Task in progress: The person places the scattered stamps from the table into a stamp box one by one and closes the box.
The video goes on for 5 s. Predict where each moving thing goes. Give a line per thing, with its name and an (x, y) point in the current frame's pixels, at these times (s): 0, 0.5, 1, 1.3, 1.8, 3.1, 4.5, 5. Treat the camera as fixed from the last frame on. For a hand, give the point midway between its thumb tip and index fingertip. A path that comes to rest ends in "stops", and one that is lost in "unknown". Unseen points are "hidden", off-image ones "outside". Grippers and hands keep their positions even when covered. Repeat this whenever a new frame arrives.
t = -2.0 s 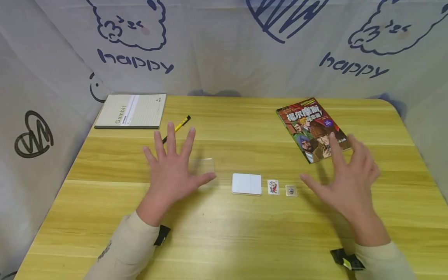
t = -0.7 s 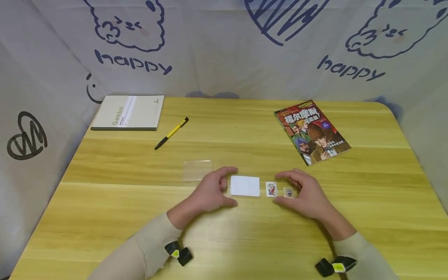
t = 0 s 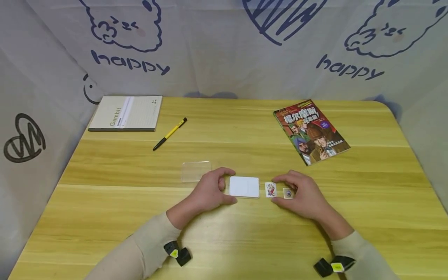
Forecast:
white stamp with red picture: (271, 190) (271, 190) (268, 187) (258, 185) (242, 185) stops
right hand: (268, 188) (268, 189) (266, 186) (256, 184) (242, 184) (241, 182) (282, 191) (283, 192)

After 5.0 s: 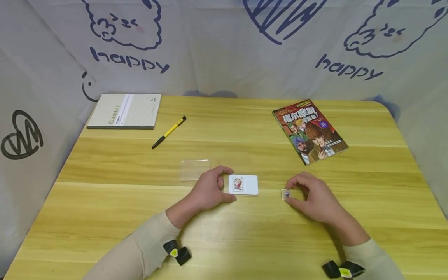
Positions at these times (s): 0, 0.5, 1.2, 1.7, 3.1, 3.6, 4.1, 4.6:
small tan stamp: (286, 194) (286, 196) (279, 191) (260, 186) (253, 185) stops
right hand: (281, 191) (281, 193) (274, 188) (256, 184) (250, 180) (251, 184) stops

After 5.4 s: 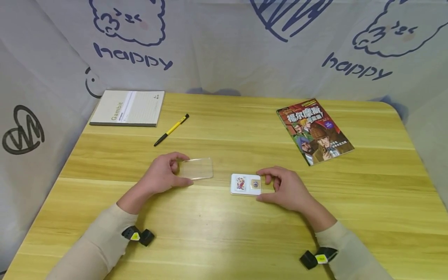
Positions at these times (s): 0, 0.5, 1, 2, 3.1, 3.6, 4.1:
clear plastic box lid: (197, 169) (206, 170) (222, 171) (247, 182) stops
left hand: (191, 170) (197, 172) (213, 172) (237, 181) stops

